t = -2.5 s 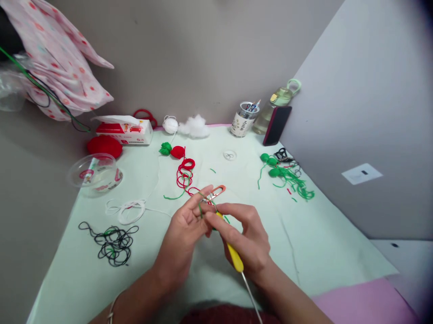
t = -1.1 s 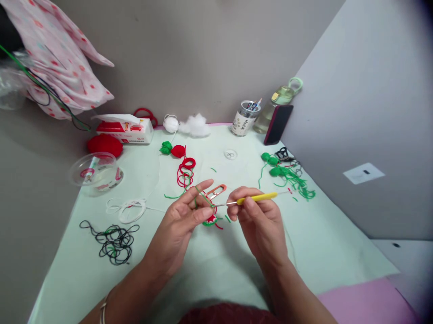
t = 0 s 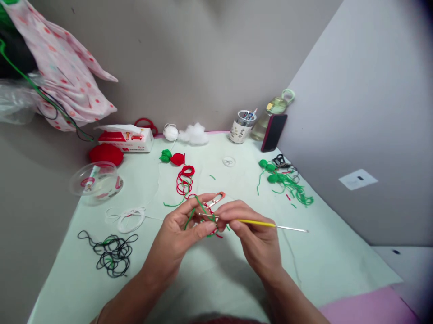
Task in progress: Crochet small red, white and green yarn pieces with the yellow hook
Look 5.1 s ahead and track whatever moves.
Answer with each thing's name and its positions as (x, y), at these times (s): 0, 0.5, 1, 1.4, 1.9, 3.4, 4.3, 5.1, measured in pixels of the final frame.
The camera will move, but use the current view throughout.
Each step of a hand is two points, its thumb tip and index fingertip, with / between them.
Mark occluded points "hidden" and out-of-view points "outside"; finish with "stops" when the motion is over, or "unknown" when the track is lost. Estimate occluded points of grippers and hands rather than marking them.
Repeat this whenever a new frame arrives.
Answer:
yellow crochet hook: (256, 223) (238, 208) (229, 202) (224, 200) (225, 197) (266, 211) (239, 223) (240, 216)
small red, white and green crocheted piece: (214, 223) (201, 220) (195, 213) (194, 214) (204, 217) (205, 218) (210, 224) (222, 232)
left hand: (220, 219)/(216, 196) (206, 203)/(198, 208) (203, 199)/(192, 203) (199, 197)/(190, 204) (207, 207)/(205, 192) (208, 208)/(204, 191) (214, 210)/(211, 193) (170, 186)/(184, 190)
right hand: (229, 221)/(220, 221) (244, 205)/(227, 204) (257, 193)/(239, 197) (230, 210)/(235, 193) (234, 203)/(224, 199) (250, 204)/(240, 209) (211, 220)/(212, 217) (224, 223)/(231, 224)

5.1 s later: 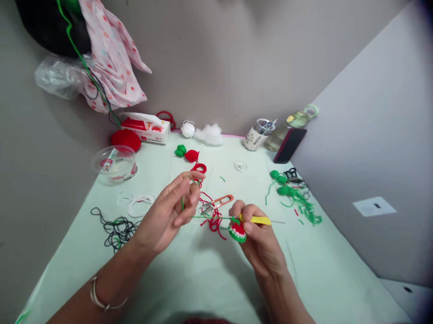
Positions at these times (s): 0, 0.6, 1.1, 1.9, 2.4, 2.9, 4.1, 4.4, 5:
yellow crochet hook: (257, 220) (269, 232) (264, 237) (245, 257) (260, 249) (275, 220) (279, 213) (274, 219) (275, 217)
small red, white and green crocheted piece: (237, 231) (231, 224) (226, 226) (222, 229) (223, 229) (225, 230) (221, 225) (224, 230) (218, 224)
left hand: (196, 178)/(206, 185) (222, 209)/(227, 209) (232, 211)/(228, 188) (233, 211)/(231, 196) (233, 213)/(227, 192) (234, 215)/(230, 192) (230, 211)/(231, 196) (236, 216)/(233, 197) (230, 211)/(226, 192)
right hand: (242, 223)/(245, 226) (237, 221)/(242, 221) (232, 222)/(233, 221) (235, 226)/(225, 215) (237, 223)/(229, 215) (252, 214)/(242, 213) (263, 210)/(252, 211) (249, 213)/(237, 210) (248, 214)/(238, 211)

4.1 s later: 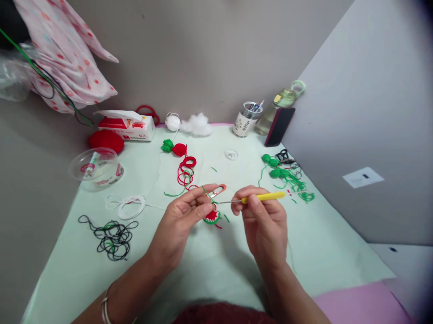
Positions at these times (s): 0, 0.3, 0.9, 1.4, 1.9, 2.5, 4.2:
yellow crochet hook: (264, 197) (260, 204) (260, 202) (263, 194) (285, 191) (234, 215) (243, 198)
small red, white and green crocheted piece: (212, 216) (215, 221) (209, 216) (206, 219) (213, 223) (189, 193) (251, 172)
left hand: (216, 201)/(217, 186) (222, 205)/(220, 186) (216, 201)/(212, 182) (219, 203)/(221, 192) (227, 211)/(221, 208) (219, 214)/(217, 215) (188, 191)/(185, 181)
right hand: (248, 196)/(237, 198) (234, 201)/(222, 200) (234, 202)/(223, 200) (249, 191)/(240, 195) (264, 182)/(256, 177) (218, 220)/(225, 231) (234, 200)/(226, 202)

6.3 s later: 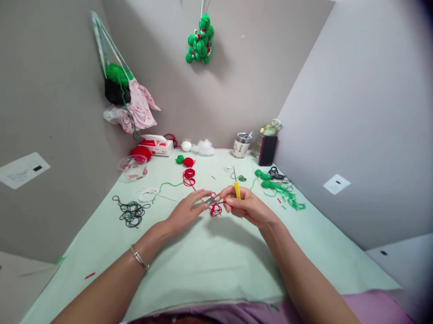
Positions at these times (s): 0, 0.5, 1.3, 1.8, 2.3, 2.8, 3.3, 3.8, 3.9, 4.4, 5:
yellow crochet hook: (237, 190) (261, 188) (255, 236) (228, 235) (233, 231) (230, 237) (226, 241) (247, 256) (249, 247) (234, 239) (238, 233)
long red yarn strand: (215, 206) (205, 208) (214, 227) (205, 221) (212, 228) (210, 230) (203, 228) (207, 229) (207, 228) (206, 232) (208, 237)
left hand: (212, 204)/(213, 194) (199, 215)/(200, 224) (207, 223)/(218, 224) (215, 228)/(216, 233) (206, 232)/(204, 244) (204, 234)/(208, 233) (199, 235)/(201, 240) (204, 225)/(202, 231) (202, 223)/(200, 229) (196, 221)/(194, 222) (201, 232)/(195, 231)
right hand: (225, 199)/(222, 199) (244, 192)/(242, 196) (222, 230)/(221, 235) (203, 243)/(208, 250) (207, 233)/(209, 237) (201, 234)/(204, 240) (198, 235)/(201, 236) (229, 229)/(216, 224) (222, 227)/(216, 225) (205, 235)/(207, 242) (213, 229)/(215, 231)

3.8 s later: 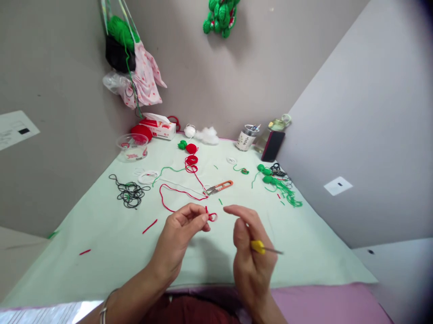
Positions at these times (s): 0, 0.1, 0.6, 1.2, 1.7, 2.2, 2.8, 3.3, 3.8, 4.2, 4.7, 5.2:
yellow crochet hook: (258, 247) (260, 238) (243, 229) (247, 223) (242, 227) (243, 230) (264, 249) (241, 279) (255, 223) (255, 226) (261, 230) (266, 239)
long red yarn strand: (210, 216) (210, 215) (209, 219) (211, 225) (214, 225) (212, 220) (209, 222) (215, 227) (215, 232) (223, 231) (225, 233) (226, 226)
left hand: (211, 212)/(208, 218) (209, 210)/(206, 216) (204, 207)/(200, 209) (208, 219)/(201, 217) (209, 218)/(209, 219) (211, 226)/(212, 229) (207, 221)/(204, 226) (216, 226)/(211, 232) (218, 228)/(214, 234) (213, 226)/(210, 220) (201, 190)/(216, 243) (237, 235)/(230, 204)
right hand: (239, 219)/(226, 213) (232, 216)/(225, 213) (213, 222)/(213, 229) (222, 217)/(221, 219) (213, 227)/(214, 231) (211, 225)/(213, 229) (244, 235)/(232, 239) (224, 244)/(216, 239) (240, 219)/(229, 232) (237, 219)/(226, 223) (244, 226)/(230, 232) (239, 228)/(230, 225)

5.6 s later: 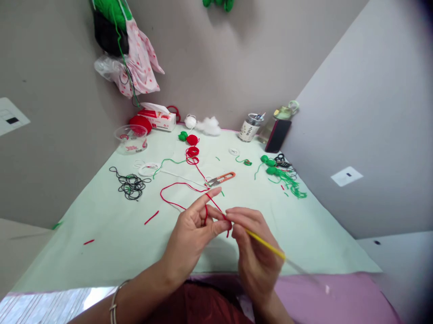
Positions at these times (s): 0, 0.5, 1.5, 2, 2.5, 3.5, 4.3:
yellow crochet hook: (264, 243) (278, 224) (272, 218) (274, 222) (269, 222) (272, 222) (272, 226)
left hand: (237, 218)/(222, 188) (230, 214)/(227, 191) (226, 215)/(226, 197) (230, 218)/(228, 199) (234, 217)/(228, 194) (232, 214)/(229, 198) (236, 221)/(232, 202)
right hand: (233, 225)/(224, 217) (259, 214)/(247, 216) (254, 213)/(243, 216) (251, 214)/(240, 217) (242, 215)/(233, 214) (244, 214)/(235, 212) (248, 217)/(237, 219)

